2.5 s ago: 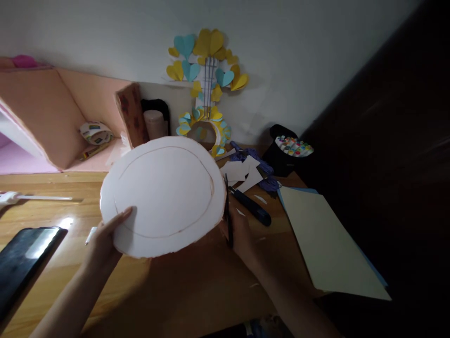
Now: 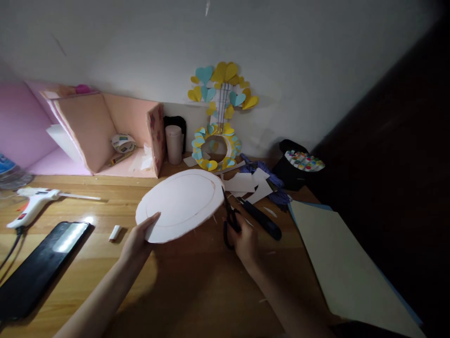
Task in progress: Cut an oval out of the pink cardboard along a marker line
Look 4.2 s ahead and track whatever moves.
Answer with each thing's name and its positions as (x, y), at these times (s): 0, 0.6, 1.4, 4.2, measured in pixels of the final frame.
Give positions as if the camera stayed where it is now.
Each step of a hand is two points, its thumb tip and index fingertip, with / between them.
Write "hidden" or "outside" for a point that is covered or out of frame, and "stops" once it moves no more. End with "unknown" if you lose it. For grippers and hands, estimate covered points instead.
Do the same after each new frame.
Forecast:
pale pink cardboard oval: (180, 205) (193, 213) (184, 198) (183, 250)
black scissors: (229, 217) (253, 210) (254, 211) (279, 218)
left hand: (163, 217)/(164, 210) (165, 217)/(165, 212) (157, 209)/(160, 204) (133, 264)/(142, 257)
right hand: (227, 221)/(229, 214) (246, 205)/(242, 213) (252, 201)/(247, 206) unknown

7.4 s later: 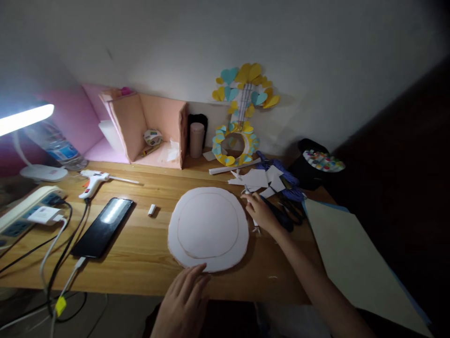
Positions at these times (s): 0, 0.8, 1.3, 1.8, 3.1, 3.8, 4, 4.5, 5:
white marker pen: (252, 211) (202, 194) (198, 197) (195, 206) (194, 227) (198, 233) (199, 236) (203, 240) (204, 234)
left hand: (201, 290)/(212, 276) (203, 282)/(215, 261) (206, 284)/(215, 262) (206, 282)/(215, 263) (204, 283)/(215, 274) (204, 286)/(214, 289) (204, 286)/(214, 289) (208, 290)/(214, 291) (209, 293)/(218, 289)
right hand: (248, 203)/(241, 199) (183, 192)/(188, 192) (179, 198)/(186, 201) (175, 209)/(179, 211) (174, 239)/(177, 238) (179, 252)/(182, 249) (181, 255)/(184, 253) (189, 261)/(192, 258) (188, 259)/(193, 255)

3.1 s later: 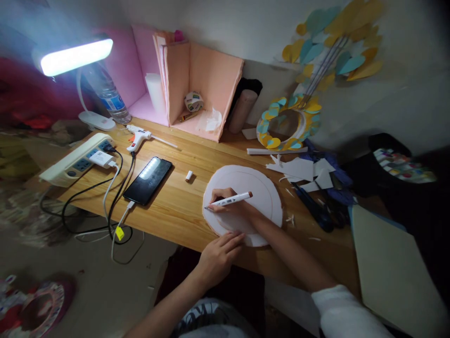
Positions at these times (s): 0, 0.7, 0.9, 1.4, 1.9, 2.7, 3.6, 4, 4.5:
white marker pen: (230, 200) (233, 207) (234, 209) (239, 214) (243, 210) (231, 188) (230, 195) (231, 199) (231, 203)
left hand: (235, 250)/(246, 247) (236, 254)/(243, 258) (236, 254)/(243, 258) (239, 257)/(243, 260) (240, 261)/(246, 259) (236, 257)/(245, 260) stops
right hand: (209, 206)/(213, 206) (214, 218)/(216, 217) (216, 221)/(218, 221) (223, 229)/(226, 227) (225, 228)/(229, 225) (210, 185)/(217, 188) (209, 196)/(216, 197) (209, 204)/(215, 205) (211, 214)/(215, 214)

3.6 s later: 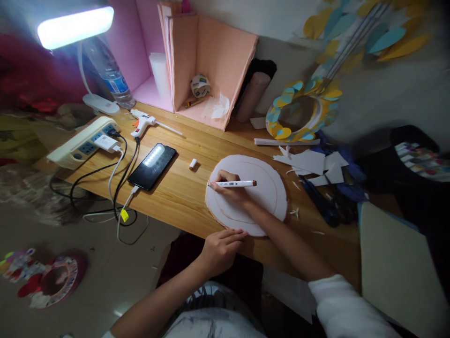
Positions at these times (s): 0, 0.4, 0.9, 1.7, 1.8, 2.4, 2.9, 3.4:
pale pink cardboard oval: (246, 195) (246, 195) (246, 195) (247, 194) (247, 195) (247, 194) (250, 196) (253, 187)
white marker pen: (234, 184) (235, 188) (235, 192) (234, 196) (235, 196) (235, 201) (318, 221) (316, 212)
left hand: (236, 244)/(246, 247) (237, 243)/(246, 248) (236, 243)/(246, 248) (237, 243)/(246, 248) (237, 243)/(246, 248) (237, 244)/(246, 247) (212, 193)/(212, 181) (227, 164)/(222, 167)
right hand: (212, 184)/(219, 186) (212, 192)/(218, 193) (214, 202)/(218, 202) (219, 214)/(226, 212) (220, 215)/(226, 213) (226, 224)/(233, 219) (300, 201)/(296, 199) (311, 205)/(317, 203)

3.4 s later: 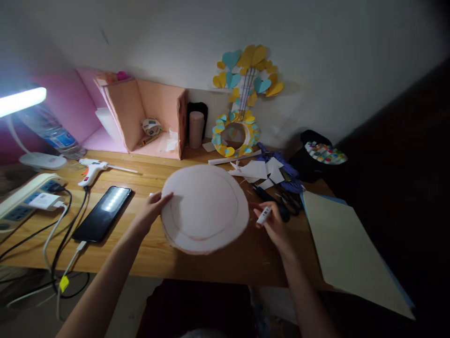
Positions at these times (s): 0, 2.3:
pale pink cardboard oval: (205, 209) (175, 187)
black scissors: (288, 202) (240, 214)
white marker pen: (264, 217) (256, 202)
left hand: (175, 195)/(175, 198) (188, 223)/(178, 213)
right hand: (256, 212)/(261, 208) (245, 211)/(228, 218)

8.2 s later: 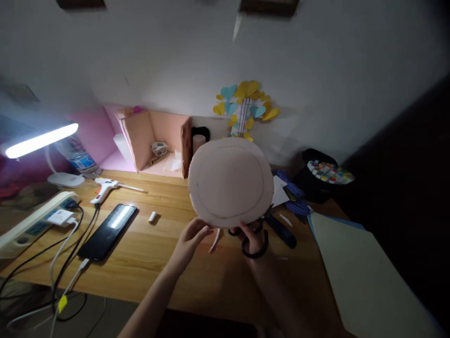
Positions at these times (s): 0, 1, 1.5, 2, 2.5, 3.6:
pale pink cardboard oval: (231, 182) (193, 177) (207, 241) (207, 221) (213, 214) (208, 231)
black scissors: (251, 237) (297, 234) (316, 234) (320, 252) (297, 260) (320, 249)
left hand: (210, 227)/(211, 221) (169, 204)/(169, 206) (179, 248)/(179, 247) (172, 250)/(170, 246) (179, 247)/(177, 244) (173, 248)/(178, 249)

